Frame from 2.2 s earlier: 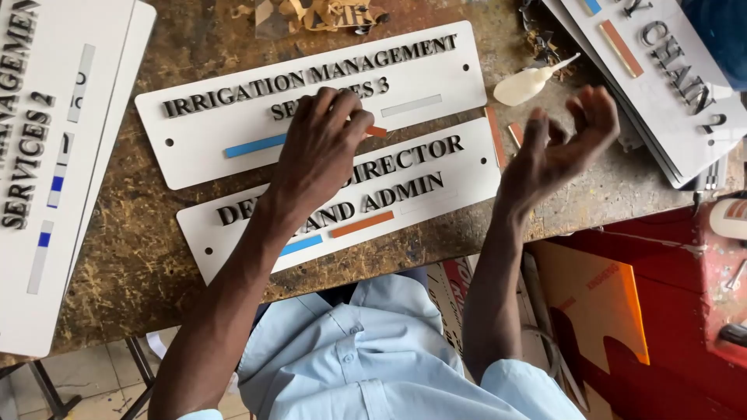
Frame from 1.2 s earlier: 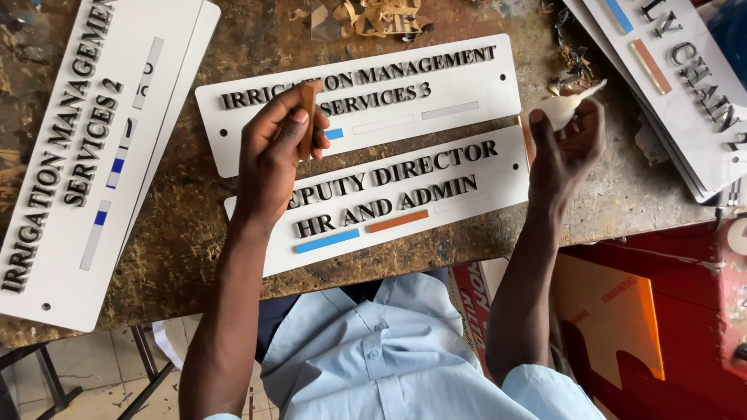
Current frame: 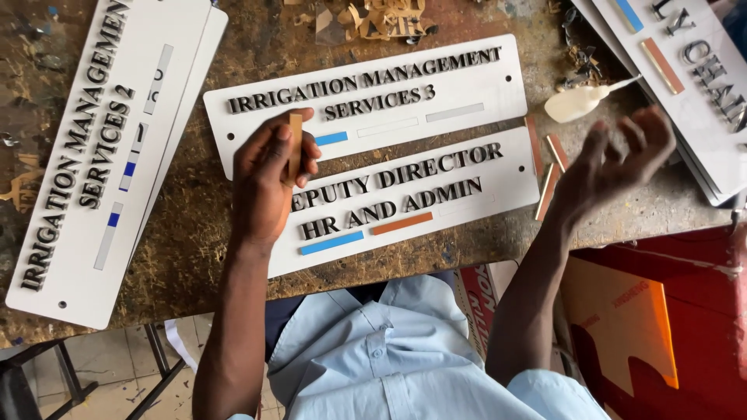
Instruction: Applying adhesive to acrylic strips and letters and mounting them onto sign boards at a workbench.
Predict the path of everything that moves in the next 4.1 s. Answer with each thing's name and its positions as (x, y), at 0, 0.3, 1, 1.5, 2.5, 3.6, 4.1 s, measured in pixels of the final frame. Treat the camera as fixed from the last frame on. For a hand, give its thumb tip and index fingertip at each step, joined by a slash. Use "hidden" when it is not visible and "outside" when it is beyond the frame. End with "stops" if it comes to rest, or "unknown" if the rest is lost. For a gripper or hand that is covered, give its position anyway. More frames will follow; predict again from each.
orange acrylic strip with white underside: (294, 147) (364, 170) (447, 185) (453, 189) (416, 200) (326, 162) (267, 161)
left hand: (290, 131)/(312, 116) (360, 170)/(376, 143) (443, 194)/(454, 163) (450, 203)/(463, 174) (408, 210)/(422, 181) (314, 153)/(317, 123) (284, 146)/(289, 138)
right hand: (604, 126)/(641, 112) (430, 176)/(432, 172) (447, 189)/(450, 183) (451, 196)/(455, 190) (424, 205)/(423, 200) (559, 184)/(566, 184) (639, 149)/(664, 131)

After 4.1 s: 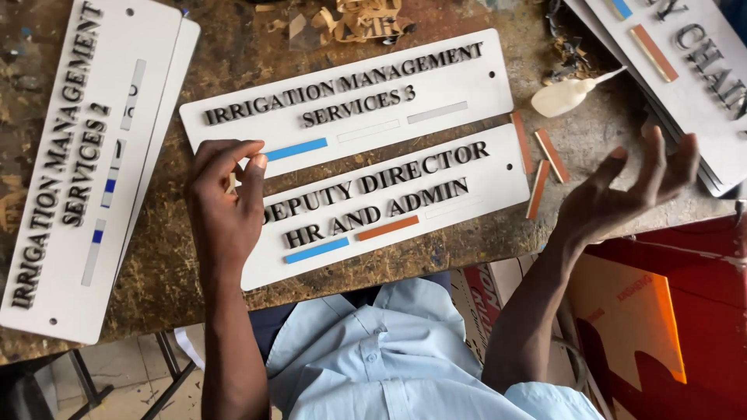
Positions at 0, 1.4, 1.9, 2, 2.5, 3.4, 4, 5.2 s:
right hand: (630, 143)/(653, 125) (328, 140)/(325, 143) stops

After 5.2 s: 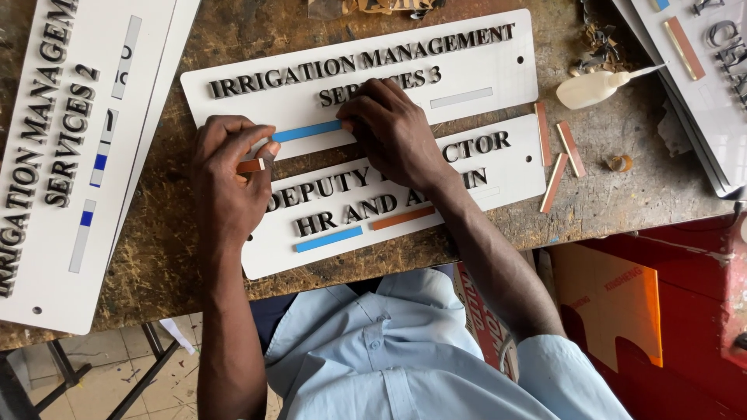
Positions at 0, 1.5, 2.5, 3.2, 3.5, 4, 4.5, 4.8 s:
orange acrylic strip with white underside: (251, 166) (260, 174) (381, 154) (331, 145) (317, 157) (322, 173) (304, 173) (328, 190)
left hand: (275, 140)/(274, 136) (271, 143)/(270, 146) (404, 174)/(404, 126) (340, 162)/(341, 132) (322, 176)/(307, 127) (324, 196)/(311, 148) (305, 199)/(291, 146) (321, 209)/(328, 166)
right hand: (344, 120)/(341, 120) (352, 117)/(340, 113) (401, 175)/(396, 161) (417, 177)/(413, 169) (364, 230)/(358, 228) (350, 253)/(347, 235) (350, 251)/(346, 234) (358, 229)/(354, 196)

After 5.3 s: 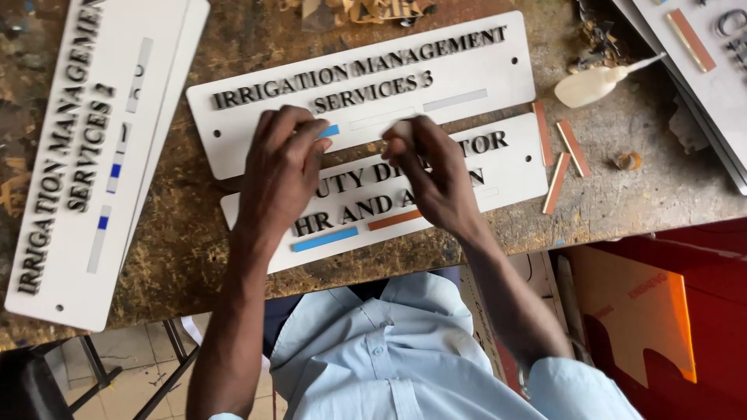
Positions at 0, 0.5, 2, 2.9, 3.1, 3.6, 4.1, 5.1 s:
orange acrylic strip with white underside: (397, 133) (356, 127) (338, 129) (374, 85) (383, 81) (416, 162) (434, 156) (377, 162)
left hand: (327, 139)/(325, 128) (306, 142)/(303, 136) (318, 136)/(316, 134) (312, 133)/(315, 133) (313, 129)/(320, 127) (389, 167)/(398, 160) (408, 166)/(420, 151) (367, 180)/(387, 167)
right hand: (388, 145)/(381, 139) (348, 135)/(345, 117) (340, 132)/(334, 124) (366, 116)/(358, 99) (380, 117)/(367, 87) (407, 172)/(400, 132) (459, 174)/(457, 126) (422, 213)/(414, 209)

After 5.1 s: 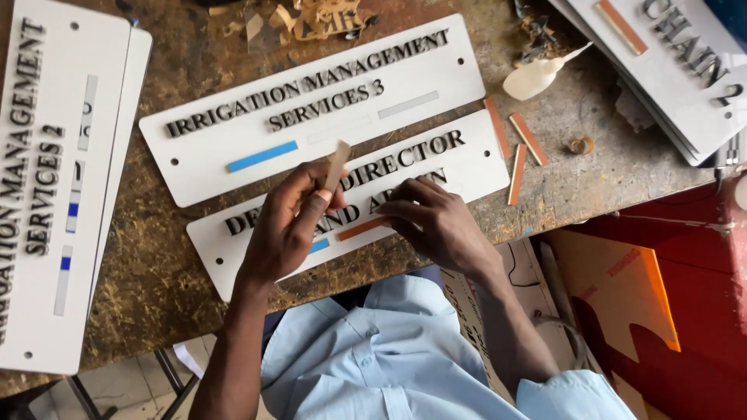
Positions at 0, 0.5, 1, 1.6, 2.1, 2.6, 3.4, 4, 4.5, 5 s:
orange acrylic strip with white underside: (334, 173) (352, 233) (354, 241) (369, 222) (395, 191) (376, 163) (279, 133) (229, 148) (272, 154) (269, 156)
small translucent glue bottle with nozzle: (531, 79) (531, 79) (531, 79) (531, 79) (531, 79) (531, 79) (522, 110) (382, 145) (372, 145) (365, 147)
left hand: (325, 192)/(345, 176) (339, 238)/(336, 228) (342, 243)/(341, 234) (349, 225)/(358, 217) (363, 213)/(386, 181) (373, 179)/(374, 161) (284, 158)/(286, 140) (232, 177)/(223, 148) (271, 180)/(267, 152) (274, 183)/(274, 159)
right hand: (385, 218)/(378, 215) (375, 229)/(369, 230) (371, 226)/(371, 226) (395, 225)/(385, 218) (419, 197)/(405, 187) (535, 109)/(593, 84) (522, 117)/(537, 96) (368, 155)/(383, 132) (359, 151)/(376, 133) (352, 152)/(367, 133)

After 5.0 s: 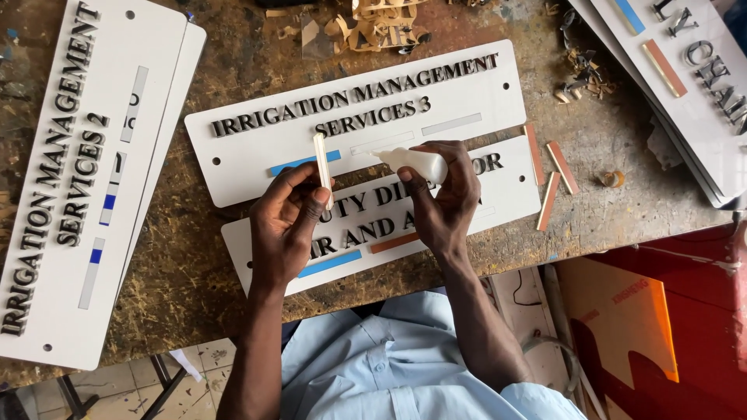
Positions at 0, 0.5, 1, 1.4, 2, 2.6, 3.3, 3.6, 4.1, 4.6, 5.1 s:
orange acrylic strip with white underside: (322, 167) (331, 167) (336, 168) (337, 170) (339, 171) (336, 168) (332, 169) stops
small translucent glue bottle with nozzle: (417, 165) (415, 167) (414, 168) (412, 169) (419, 169) (429, 168) (445, 165) (455, 162) (469, 161) (447, 162) (448, 160)
right hand: (404, 168)/(420, 151) (399, 173)/(414, 155) (398, 172)/(413, 156) (396, 175)/(411, 157) (403, 173)/(418, 156) (411, 171)/(428, 154) (426, 168)/(444, 152) (436, 164)/(452, 151) (451, 165)/(468, 153) (431, 169)/(446, 154) (437, 164)/(455, 151)

